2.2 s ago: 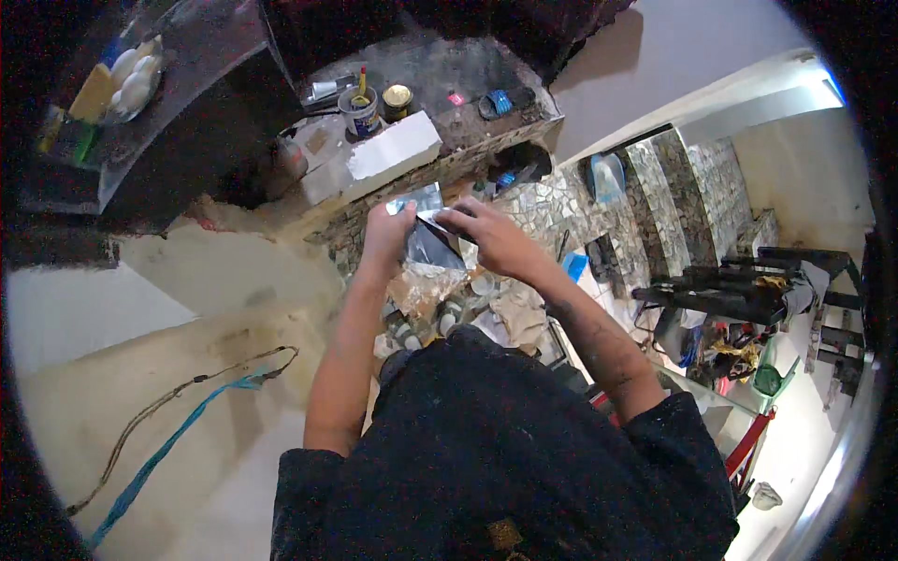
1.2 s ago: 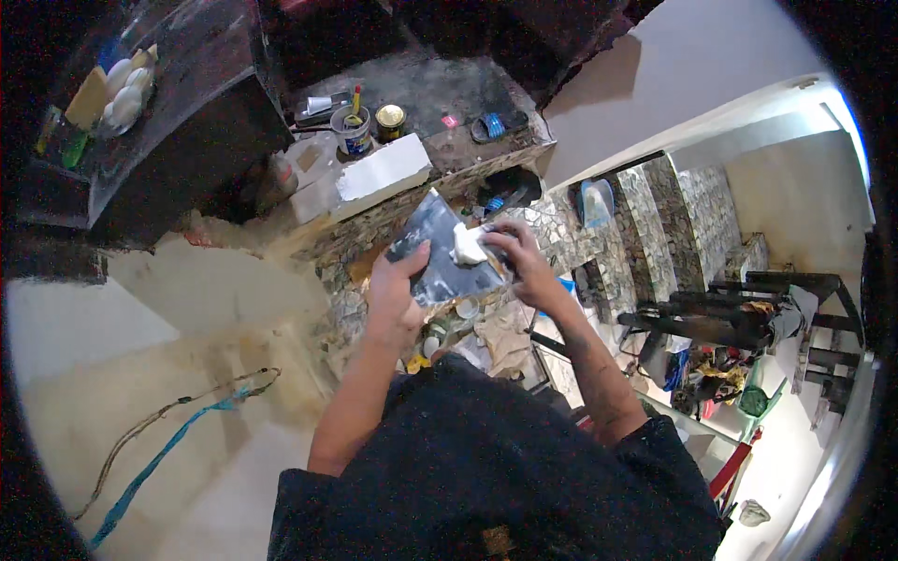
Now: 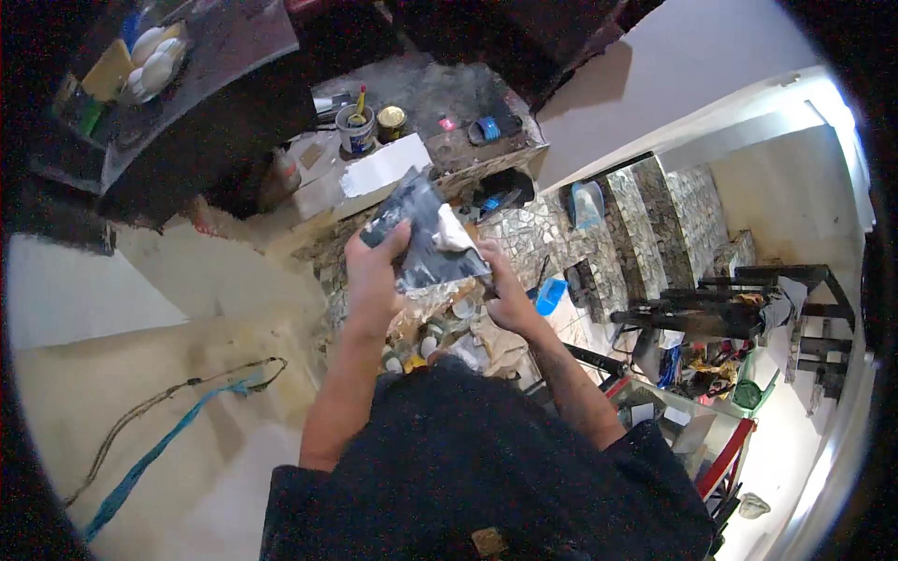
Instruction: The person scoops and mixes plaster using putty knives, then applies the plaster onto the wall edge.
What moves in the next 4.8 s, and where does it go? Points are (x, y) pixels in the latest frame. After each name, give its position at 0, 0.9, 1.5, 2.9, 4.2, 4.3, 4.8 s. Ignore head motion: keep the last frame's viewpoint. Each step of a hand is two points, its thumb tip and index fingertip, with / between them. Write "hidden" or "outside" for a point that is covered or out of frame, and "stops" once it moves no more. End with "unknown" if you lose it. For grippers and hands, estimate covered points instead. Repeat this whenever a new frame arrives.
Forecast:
blue-grey steel putty knife: (424, 236) (390, 236) (412, 273) (491, 266) (442, 243) (441, 246) (404, 251)
dark steel putty knife: (487, 278) (496, 247) (528, 244) (555, 264) (554, 251) (556, 251) (565, 232)
left hand: (410, 223)/(403, 210) (377, 216)/(378, 210) (404, 258)/(405, 242) (481, 235)/(475, 240) (433, 202)/(440, 214) (424, 205)/(432, 214) (381, 234)/(387, 228)
right hand: (466, 297)/(470, 248) (499, 283)/(489, 229) (543, 231)/(531, 212) (513, 246)/(501, 249) (547, 218)/(530, 225) (550, 219)/(532, 227) (570, 238)/(573, 212)

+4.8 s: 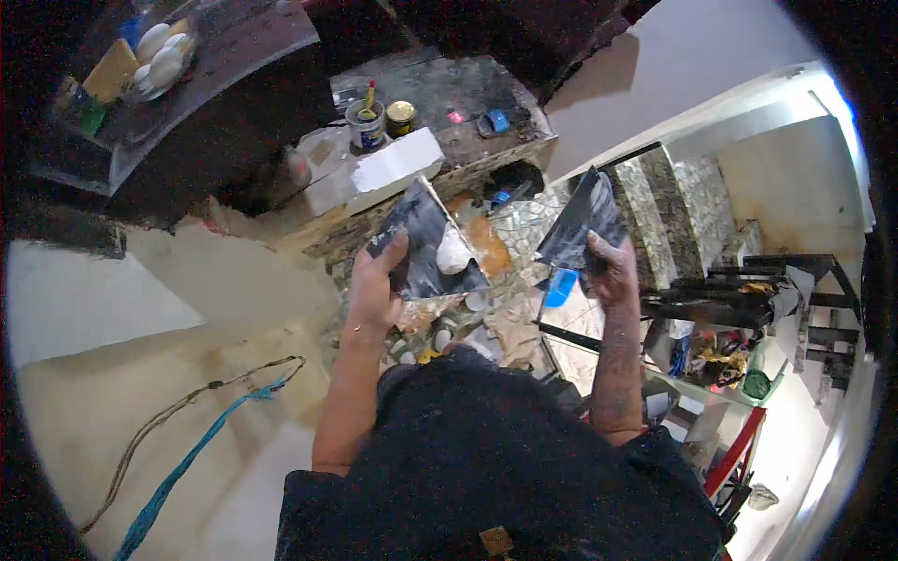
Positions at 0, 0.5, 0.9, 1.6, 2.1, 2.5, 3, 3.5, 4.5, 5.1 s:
blue-grey steel putty knife: (427, 245) (433, 247) (424, 246) (451, 240) (430, 219) (418, 264) (359, 325) (359, 341) (356, 336) (344, 347)
dark steel putty knife: (584, 224) (456, 239) (462, 264) (506, 240) (491, 251) (493, 195) (114, 197) (96, 200) (95, 203) (112, 278)
left hand: (403, 229)/(408, 222) (427, 214)/(431, 221) (415, 226)/(400, 232) (444, 226)/(446, 224) (431, 218)/(418, 227) (403, 255)/(400, 255) (346, 317)/(339, 312) (347, 327)/(341, 321) (346, 324)/(345, 316) (333, 337)/(330, 334)
right hand: (589, 230)/(591, 204) (490, 248)/(459, 225) (473, 284)/(452, 263) (518, 258)/(508, 228) (507, 259)/(478, 244) (510, 213)/(480, 159) (122, 211)/(92, 170) (123, 197)/(93, 164) (119, 210)/(94, 173) (143, 278)/(98, 243)

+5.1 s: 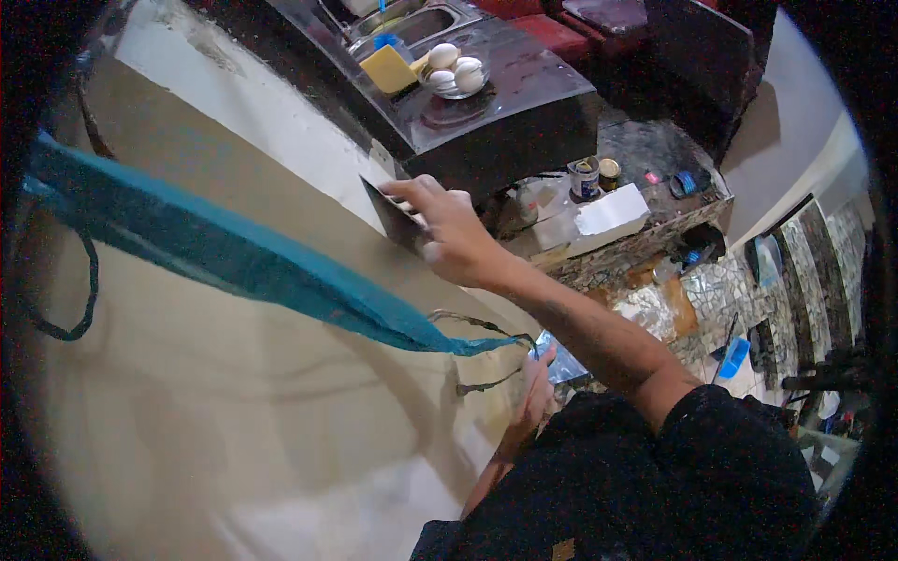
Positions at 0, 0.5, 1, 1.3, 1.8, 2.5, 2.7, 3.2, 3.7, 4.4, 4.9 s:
blue-grey steel putty knife: (560, 359) (577, 320) (631, 265) (623, 242) (603, 323) (560, 392) (552, 388) (583, 347) (611, 274) (576, 280) (568, 376)
dark steel putty knife: (397, 219) (620, 223) (682, 270) (654, 258) (522, 195) (383, 188) (381, 189) (541, 257) (658, 283) (625, 297) (410, 202)
left hand: (554, 347)/(548, 346) (566, 318)/(560, 304) (623, 253)/(619, 243) (619, 242)/(616, 246) (584, 314)/(581, 321) (563, 359)/(560, 352) (562, 361)/(559, 354) (573, 339)/(570, 336) (596, 267)/(592, 256) (566, 265)/(563, 272) (565, 348)/(563, 344)
right hand: (430, 229)/(392, 186) (640, 249)/(626, 186) (687, 289)/(677, 252) (681, 277)/(653, 251) (535, 223)/(509, 176) (410, 202)/(383, 165) (405, 215)/(378, 175) (560, 278)/(525, 214) (656, 305)/(649, 264) (653, 296)/(618, 284) (439, 223)/(409, 185)

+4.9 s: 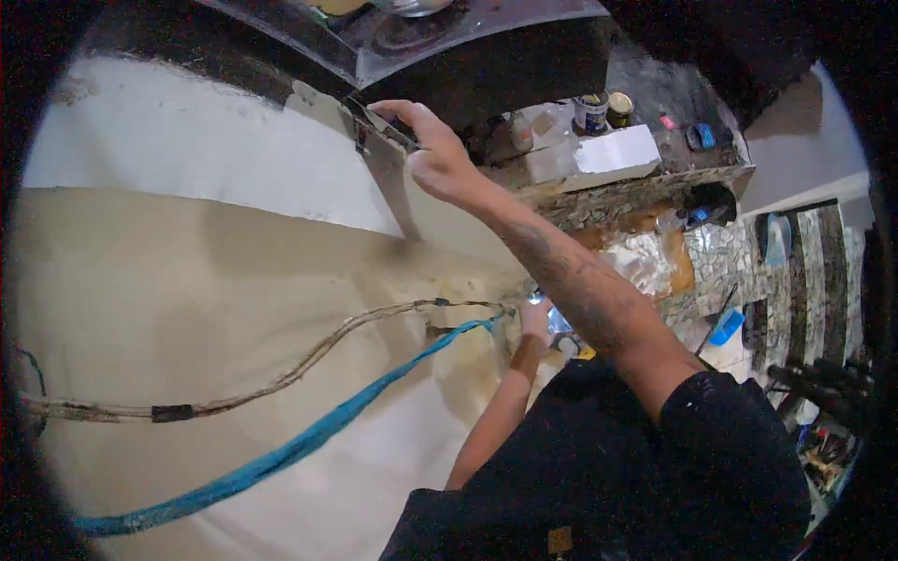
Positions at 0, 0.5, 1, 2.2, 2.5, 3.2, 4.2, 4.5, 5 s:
blue-grey steel putty knife: (556, 318) hidden hidden (613, 210) (548, 235) (536, 330) hidden hidden hidden
dark steel putty knife: (383, 128) (360, 133) (348, 195) (643, 211) (621, 249) (388, 145) (403, 146) (366, 136) (365, 115)
left hand: (555, 288)/(554, 283) (541, 298)/(541, 292) (547, 296)/(547, 289) (606, 191)/(602, 195) (527, 230)/(523, 226) (537, 289)/(538, 288) (548, 284)/(550, 283) (546, 284)/(549, 283) (537, 284)/(541, 281)
right hand: (417, 151)/(383, 109) (389, 164)/(359, 116) (379, 214)/(344, 169) (668, 217)/(635, 189) (636, 264)/(594, 243) (416, 167)/(387, 126) (428, 180)/(399, 134) (392, 166)/(365, 121) (384, 154)/(366, 101)

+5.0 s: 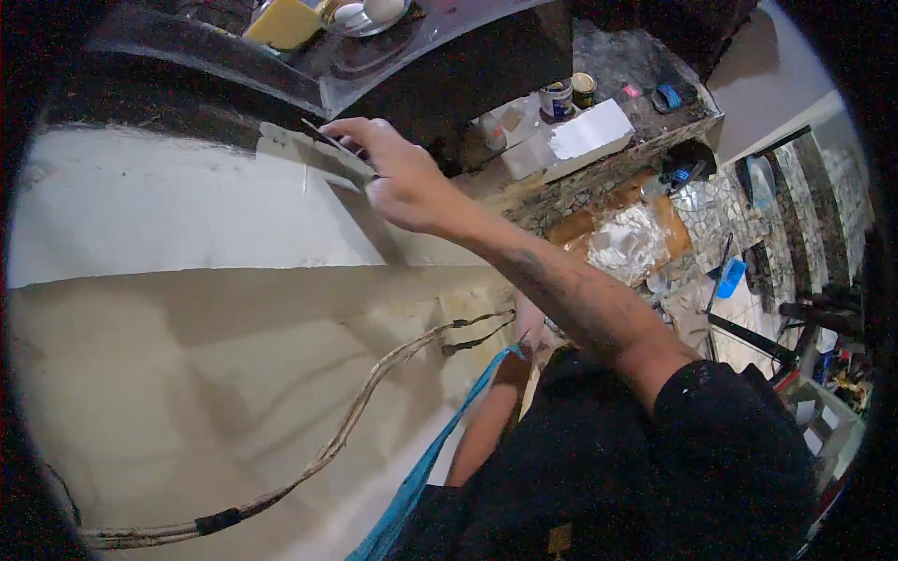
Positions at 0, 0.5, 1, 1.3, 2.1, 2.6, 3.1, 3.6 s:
blue-grey steel putty knife: hidden (575, 288) (617, 196) (584, 244) (597, 330) (589, 316) (582, 331) (594, 352)
dark steel putty knife: (341, 150) (517, 211) (682, 211) (639, 269) (618, 273) (640, 269) (621, 287) (622, 292)
left hand: (545, 280)/(548, 276) (561, 260)/(563, 255) (608, 183)/(607, 176) (575, 237)/(571, 230) (586, 321)/(588, 325) (582, 310)/(583, 307) (576, 324)/(578, 320) (594, 343)/(591, 337)
right hand: (370, 186)/(338, 135) (522, 257)/(480, 165) (671, 243)/(671, 186) (642, 285)/(635, 265) (622, 280)/(617, 274) (638, 271)/(633, 263) (620, 294)/(621, 282) (631, 302)/(631, 292)

